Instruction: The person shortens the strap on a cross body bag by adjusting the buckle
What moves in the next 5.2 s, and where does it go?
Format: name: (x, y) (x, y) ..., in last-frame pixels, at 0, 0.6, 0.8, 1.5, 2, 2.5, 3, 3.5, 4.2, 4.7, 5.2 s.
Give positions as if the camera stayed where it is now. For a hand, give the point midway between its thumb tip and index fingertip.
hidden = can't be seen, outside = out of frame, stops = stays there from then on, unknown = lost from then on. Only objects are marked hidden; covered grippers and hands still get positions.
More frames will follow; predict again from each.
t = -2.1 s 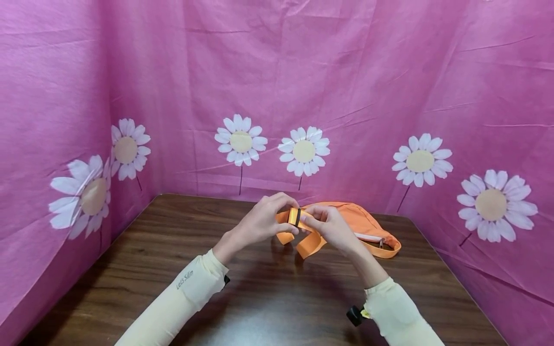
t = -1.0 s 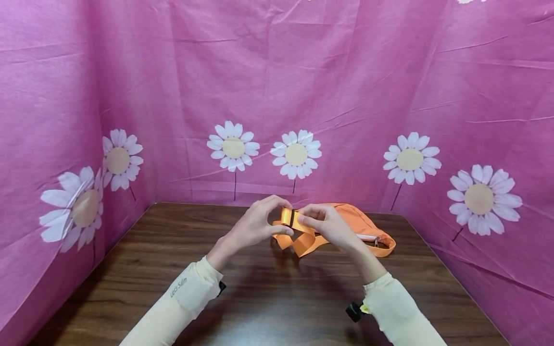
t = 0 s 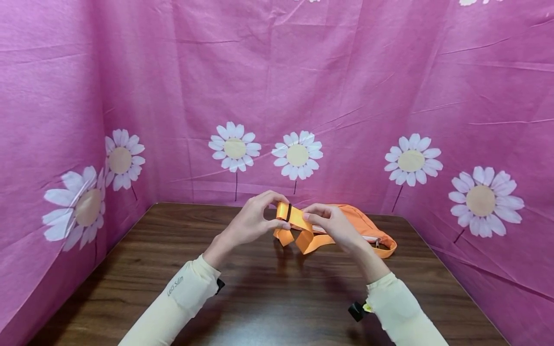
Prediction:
left hand: (295, 218) (300, 224) (300, 225) (293, 218) (297, 224) (300, 228) (295, 221) (298, 227) (301, 230) (298, 225) (298, 234)
right hand: (307, 218) (304, 220) (303, 221) (309, 219) (308, 221) (305, 221) (310, 218) (307, 220) (299, 230) (303, 227) (303, 226)

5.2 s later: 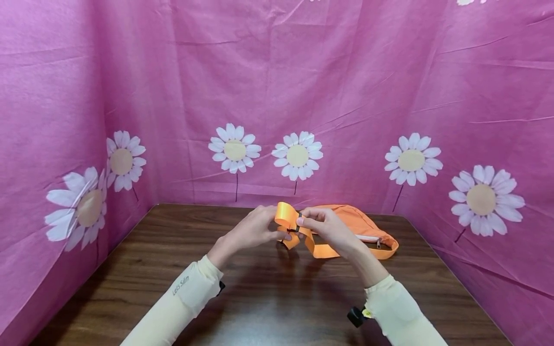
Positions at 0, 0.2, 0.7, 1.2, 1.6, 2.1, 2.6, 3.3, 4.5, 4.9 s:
orange cross body bag: (347, 221) (347, 221) (352, 220) (324, 227) (326, 228) (324, 228) (350, 221) (349, 219) (349, 220) (323, 229)
left hand: (298, 233) (298, 233) (294, 230) (287, 227) (288, 230) (302, 215) (307, 221) (303, 220) (303, 225) (299, 221)
right hand: (303, 225) (304, 226) (311, 219) (324, 207) (325, 207) (322, 211) (312, 221) (313, 219) (309, 220) (314, 220)

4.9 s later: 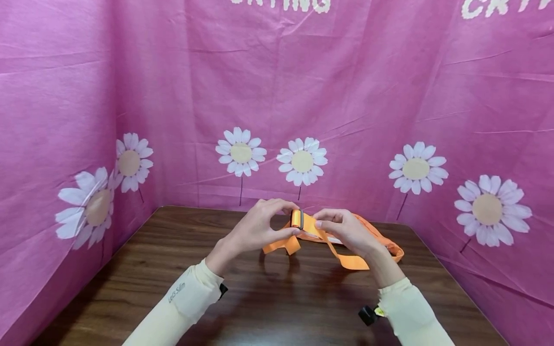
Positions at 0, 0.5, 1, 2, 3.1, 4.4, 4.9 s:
right hand: (320, 225) (321, 225) (316, 227) (320, 224) (318, 226) (310, 233) (316, 226)

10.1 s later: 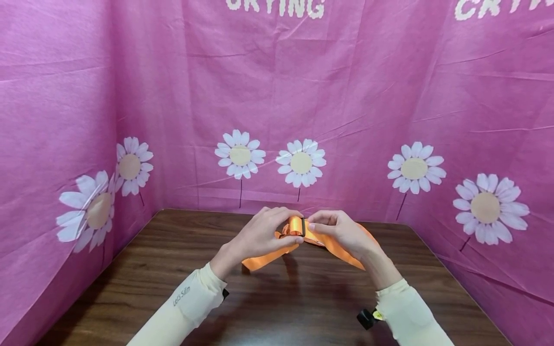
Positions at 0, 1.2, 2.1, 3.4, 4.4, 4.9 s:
left hand: (308, 232) (304, 232) (297, 226) (305, 240) (309, 238) (304, 233)
right hand: (313, 228) (319, 228) (321, 229) (310, 234) (314, 229) (328, 220)

